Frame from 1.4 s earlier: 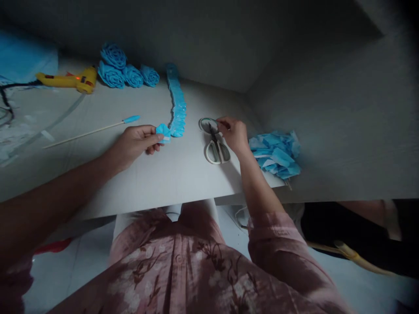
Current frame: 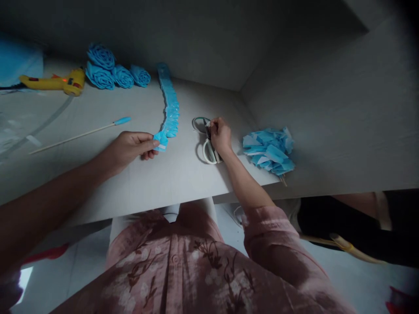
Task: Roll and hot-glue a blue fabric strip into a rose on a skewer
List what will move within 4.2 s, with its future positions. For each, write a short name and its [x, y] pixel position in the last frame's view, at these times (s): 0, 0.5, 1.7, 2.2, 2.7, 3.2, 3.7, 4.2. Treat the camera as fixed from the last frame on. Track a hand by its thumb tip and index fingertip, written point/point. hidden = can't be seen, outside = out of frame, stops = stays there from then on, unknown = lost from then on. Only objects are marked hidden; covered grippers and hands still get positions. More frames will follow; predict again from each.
small folded blue fabric piece: [160, 142] [211, 172] hidden [183, 153] [181, 155] [180, 155] [179, 153] [176, 145]
small white tape piece: hidden hidden [223, 117] [195, 146] [186, 150] [186, 150] [181, 151] [179, 143]
left hand: [162, 146]/[156, 152] [206, 172]/[207, 177] unknown
right hand: [212, 124]/[208, 126] [203, 127]/[201, 128] [226, 115]/[220, 119] [199, 147]/[193, 148] [191, 151]/[184, 152] [190, 152]/[183, 152] [188, 152]/[178, 152] [187, 135]/[178, 124]

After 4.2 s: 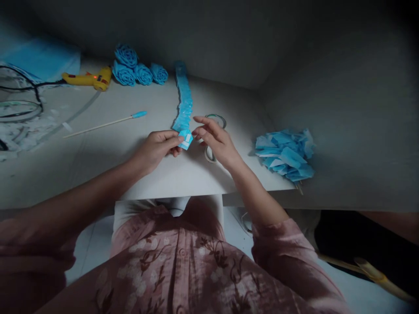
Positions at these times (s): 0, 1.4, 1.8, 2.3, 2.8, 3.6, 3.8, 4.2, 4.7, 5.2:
small folded blue fabric piece: [185, 140] [187, 131] [186, 135] [183, 128] [183, 133] [185, 127] [185, 126] [181, 122] [189, 135] [191, 141]
white-handled scissors: [211, 152] [211, 152] [211, 152] [211, 152] [211, 152] [211, 152] [211, 152] [211, 152] [218, 144] [228, 140]
small white tape piece: [189, 137] hidden hidden [187, 126] [187, 125] [188, 125] [188, 126] [184, 120] hidden hidden
left hand: [188, 140]/[182, 145] [185, 134]/[179, 138] [186, 139]/[180, 142] [187, 130]/[180, 134] [187, 137]/[181, 139] [183, 131]/[178, 132] [183, 131]/[178, 132] [177, 126]/[174, 131] [186, 136]/[179, 142] [187, 140]/[182, 145]
right hand: [197, 130]/[190, 119] [189, 121]/[184, 113] [185, 123]/[182, 112] [184, 124]/[183, 110] [184, 124]/[182, 112] [187, 119]/[185, 107] [180, 125]/[182, 109] [201, 111]/[204, 95] [217, 150]/[222, 138] [226, 138]/[240, 122]

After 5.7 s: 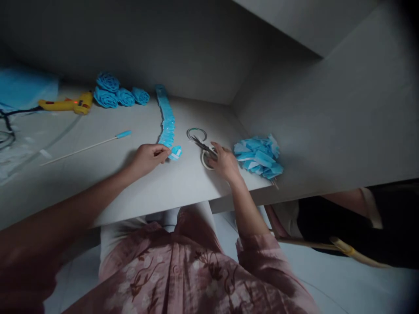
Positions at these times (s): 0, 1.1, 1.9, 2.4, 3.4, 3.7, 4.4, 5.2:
small folded blue fabric piece: [175, 154] [169, 141] [169, 147] [170, 149] [168, 145] stops
white-handled scissors: [207, 152] [217, 134] stops
left hand: [170, 152]/[166, 159] [169, 145]/[163, 148] [167, 146]/[162, 149] stops
right hand: [211, 159]/[212, 143] [166, 140]/[172, 144] [167, 141]/[175, 150] [167, 142]/[175, 149] [169, 139]/[169, 144] [165, 150]/[162, 138] [170, 142]/[165, 139] [163, 150]/[176, 153]

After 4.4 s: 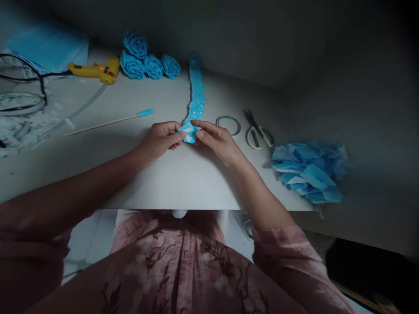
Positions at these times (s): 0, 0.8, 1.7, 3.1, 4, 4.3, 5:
small folded blue fabric piece: [189, 133] [189, 136] [190, 138] [192, 142] stops
left hand: [186, 135]/[179, 140] [187, 140]/[182, 141] stops
right hand: [192, 133]/[188, 127] [182, 142]/[198, 146] [180, 144]/[199, 147] [184, 141]/[200, 144] [186, 141]/[198, 143] [188, 138]/[197, 141] [184, 139]/[199, 143]

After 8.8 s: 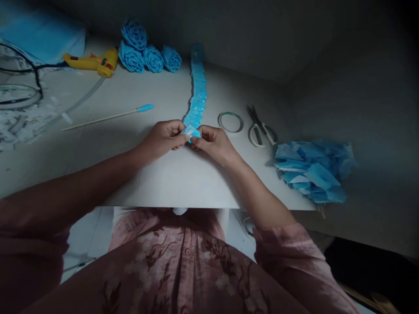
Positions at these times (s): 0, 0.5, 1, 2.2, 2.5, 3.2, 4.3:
left hand: [190, 139]/[182, 139] [186, 139]/[182, 140] [189, 136]/[183, 137] [187, 127]/[181, 128] [185, 127]/[182, 132] [186, 133]/[187, 135] [187, 130]/[179, 134]
right hand: [182, 138]/[198, 143] [190, 143]/[197, 144] [185, 137]/[200, 139] [188, 130]/[199, 137] [191, 128]/[199, 134] [192, 133]/[198, 138] [191, 127]/[196, 135]

